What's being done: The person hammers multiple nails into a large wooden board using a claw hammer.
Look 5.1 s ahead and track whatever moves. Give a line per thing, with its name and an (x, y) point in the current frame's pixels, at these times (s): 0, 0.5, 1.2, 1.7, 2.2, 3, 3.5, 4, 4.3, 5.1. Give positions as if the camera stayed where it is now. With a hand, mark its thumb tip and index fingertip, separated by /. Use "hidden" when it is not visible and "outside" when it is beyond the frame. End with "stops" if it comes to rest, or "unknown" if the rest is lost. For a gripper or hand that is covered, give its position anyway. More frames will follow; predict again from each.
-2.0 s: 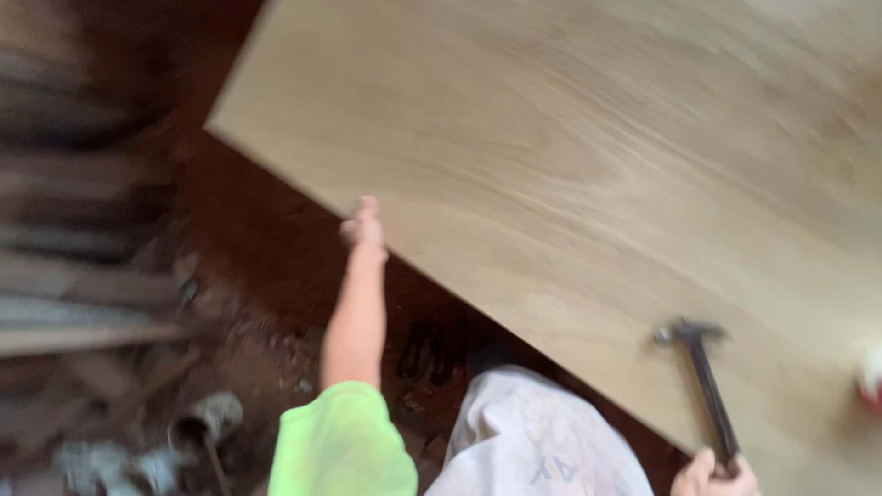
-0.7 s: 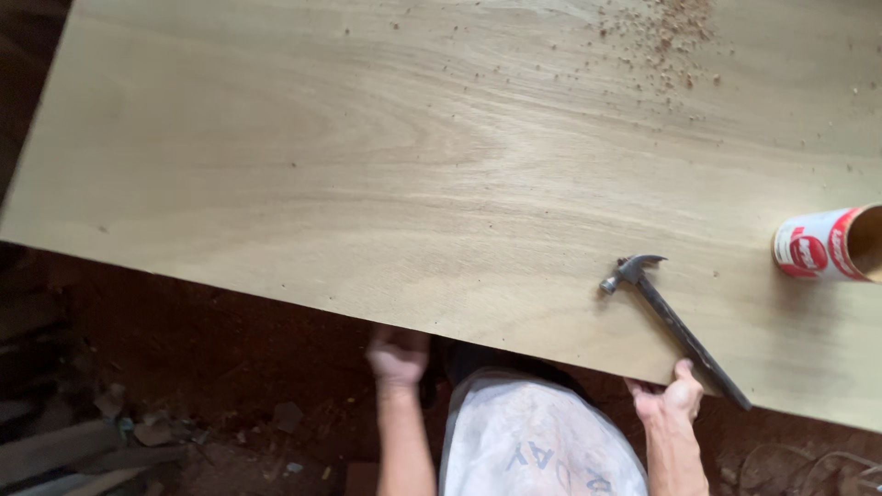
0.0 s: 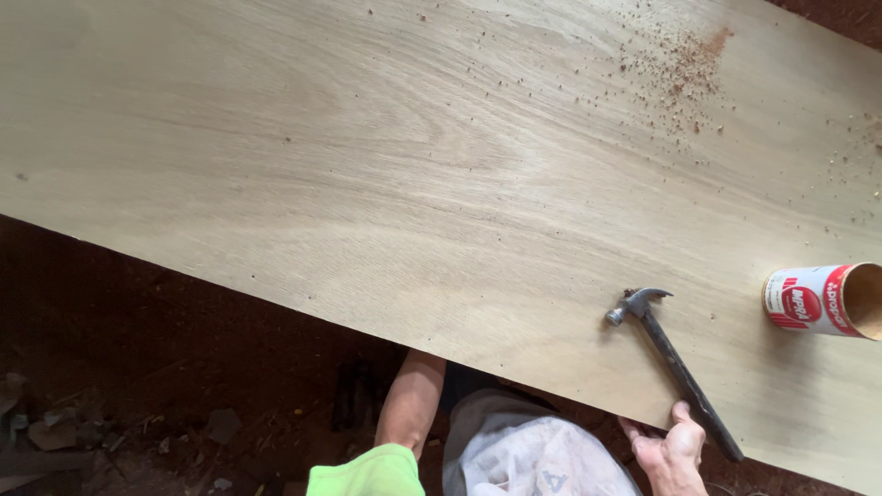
right hand: (680, 405)/(671, 398) (678, 404)/(667, 398) (695, 407)/(684, 400) (694, 408)/(679, 401) (709, 408)/(696, 400) (689, 425)/(678, 416) (653, 430)/(629, 431) (804, 320)/(805, 325) (761, 304)/(762, 305) (803, 333)/(800, 334)

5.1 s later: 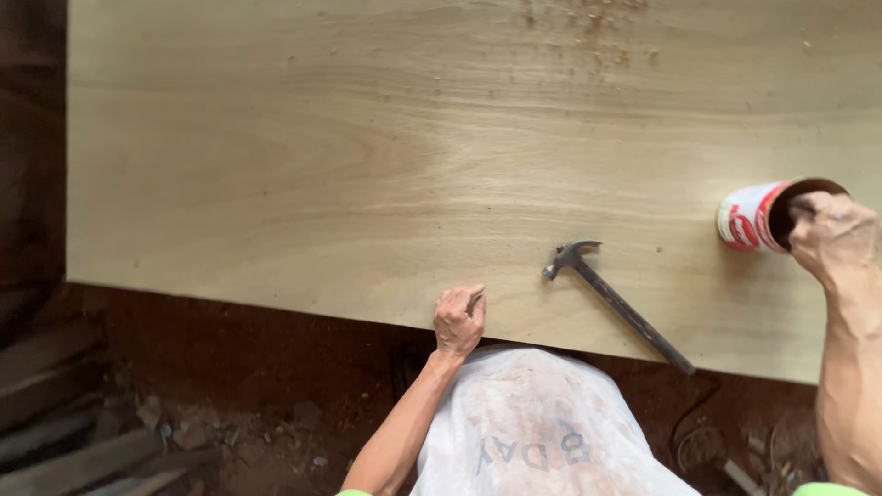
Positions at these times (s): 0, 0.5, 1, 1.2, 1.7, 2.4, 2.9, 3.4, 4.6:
claw hammer with dark handle: (615, 300) (615, 300) (615, 300) (615, 300) (553, 322) (475, 281) (476, 273) (491, 265) (475, 267)
small metal nail: hidden (568, 289) (520, 298) (512, 290) (491, 271) (463, 245) (462, 240) (462, 240) hidden
left hand: (481, 299)/(480, 288) (537, 309)/(534, 291) (518, 300)/(516, 289) (477, 263)/(475, 260) (459, 244)/(451, 242) (459, 244)/(448, 234) (446, 242)/(435, 225) stops
right hand: (803, 211)/(802, 213) (577, 289)/(573, 289) (529, 302)/(520, 304) (556, 289)/(564, 288) (551, 334)/(566, 327) (492, 294)/(494, 272) (496, 288)/(500, 269) stops

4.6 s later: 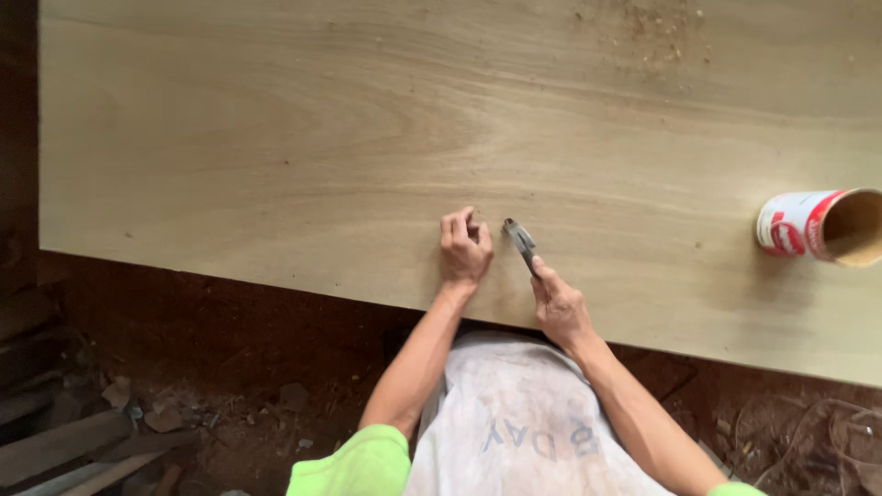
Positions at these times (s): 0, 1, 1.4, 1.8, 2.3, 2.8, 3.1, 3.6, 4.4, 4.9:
claw hammer with dark handle: (535, 267) (541, 279) (546, 280) (544, 279) (549, 277) (545, 278) (542, 277) (549, 281) stops
left hand: (481, 231)/(469, 216) (466, 218)/(469, 210) (424, 213)/(426, 201) (466, 221)/(458, 219) (455, 220)/(448, 222) (458, 223)/(453, 225) (464, 227)/(458, 225) (471, 222)/(463, 217) (465, 213)/(464, 214) (468, 209)/(464, 206)
right hand: (542, 288)/(545, 269) (536, 286)/(540, 267) (538, 285)/(542, 266) (539, 285)/(543, 264) (543, 281)/(544, 260) (543, 283)/(540, 264) (540, 282)/(537, 264) (548, 277)/(543, 260) stops

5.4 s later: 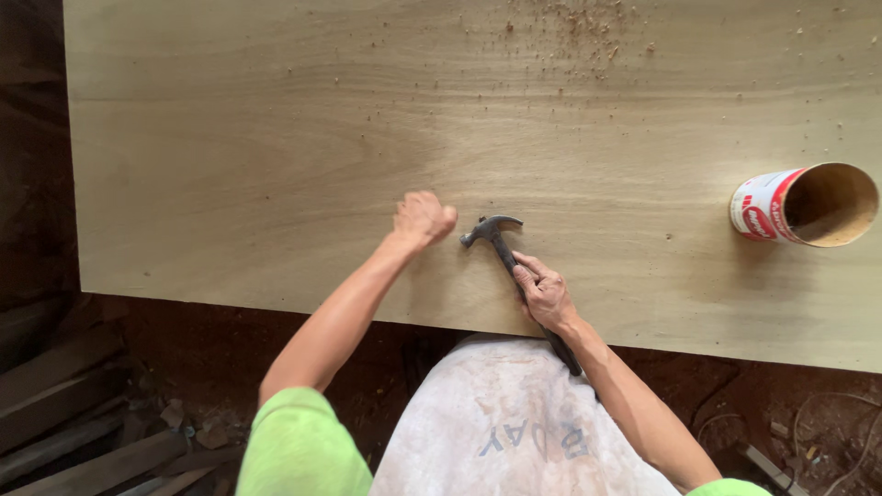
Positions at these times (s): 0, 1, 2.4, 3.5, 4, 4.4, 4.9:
claw hammer with dark handle: (522, 281) (514, 243) (566, 278) (528, 183) (519, 184) (536, 189) (568, 242)
left hand: (437, 214)/(430, 222) (440, 230)/(440, 208) (498, 138)/(499, 129) (487, 145)/(474, 113) (480, 148)/(471, 119) (490, 147)/(479, 120) (488, 121)/(486, 129)
right hand: (515, 269)/(510, 255) (519, 259)/(513, 230) (560, 288)/(571, 262) (522, 195)/(533, 170) (520, 197)/(525, 175) (531, 192)/(542, 165) (564, 255)/(581, 236)

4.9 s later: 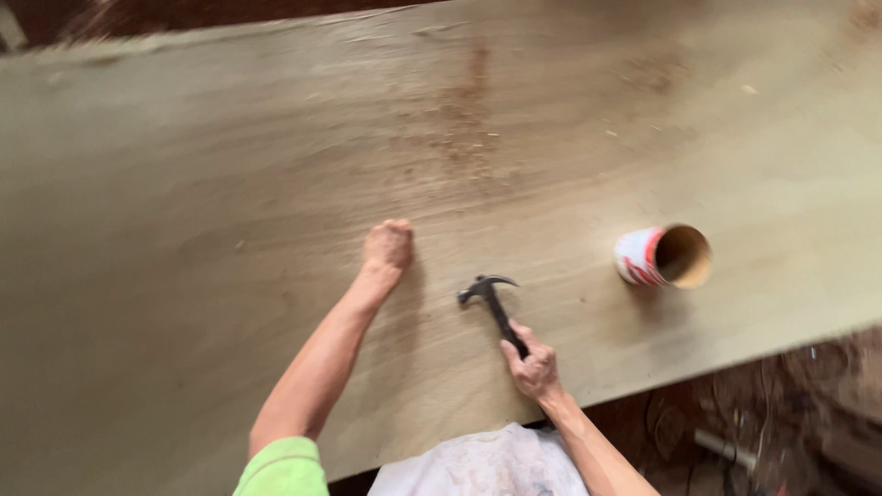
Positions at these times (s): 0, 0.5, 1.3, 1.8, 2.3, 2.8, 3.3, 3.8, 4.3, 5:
claw hammer with dark handle: (507, 328) (517, 330) (524, 337) (529, 337) (531, 337) (532, 335) (530, 335) (533, 335) (536, 334) (528, 334)
left hand: (396, 235)/(397, 242) (399, 239)/(402, 237) (420, 253)/(415, 227) (396, 254)/(397, 260) (409, 243)/(401, 255) (410, 247)/(408, 258) (417, 244)/(418, 246) (424, 247)/(413, 245) (425, 241)/(416, 258) (400, 226)/(400, 241)
right hand: (507, 342)/(516, 319) (514, 343)/(520, 322) (521, 345)/(526, 320) (524, 344)/(531, 320) (527, 345)/(534, 323) (527, 344)/(534, 321) (525, 343)/(533, 320) (527, 341)/(535, 319) (529, 341)/(537, 319) (520, 341)/(528, 314)

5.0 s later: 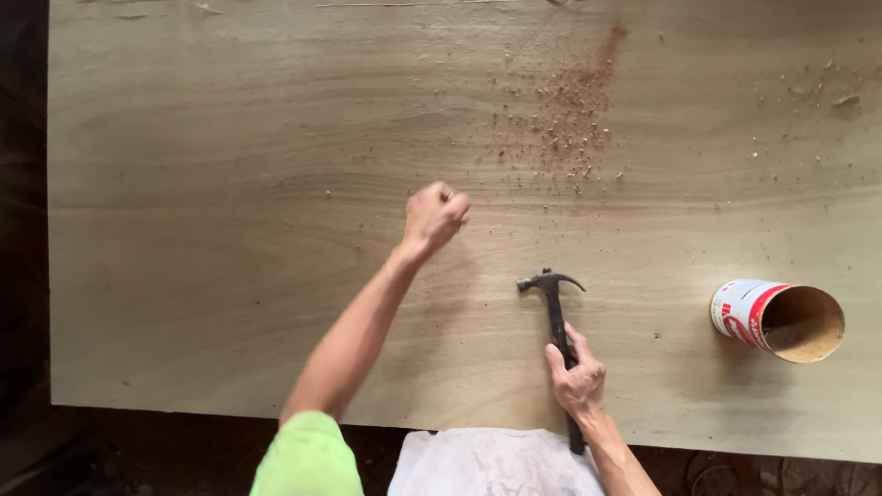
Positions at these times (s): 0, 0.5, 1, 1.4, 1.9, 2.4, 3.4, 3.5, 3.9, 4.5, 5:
claw hammer with dark handle: (560, 343) (468, 231) (462, 228) (438, 205) (431, 200) (438, 199) (421, 201) (445, 221) (557, 250) (537, 273) (537, 273)
left hand: (458, 197)/(455, 212) (423, 234)/(424, 230) (454, 168)/(453, 162) (456, 169)/(449, 152) (449, 171)/(435, 149) (441, 169)/(435, 149) (445, 173)/(443, 158) (454, 174)/(442, 158) (487, 273)/(472, 239) (479, 351)/(479, 347) (480, 345)/(478, 341)
right hand: (550, 348)/(567, 323) (495, 248)/(496, 225) (493, 248)/(503, 222) (483, 226)/(493, 201) (485, 223)/(493, 202) (483, 225)/(491, 210) (487, 228)/(486, 213) (488, 229)/(487, 206) (586, 265)/(590, 263) (707, 247)/(719, 248) (745, 263)/(755, 268)

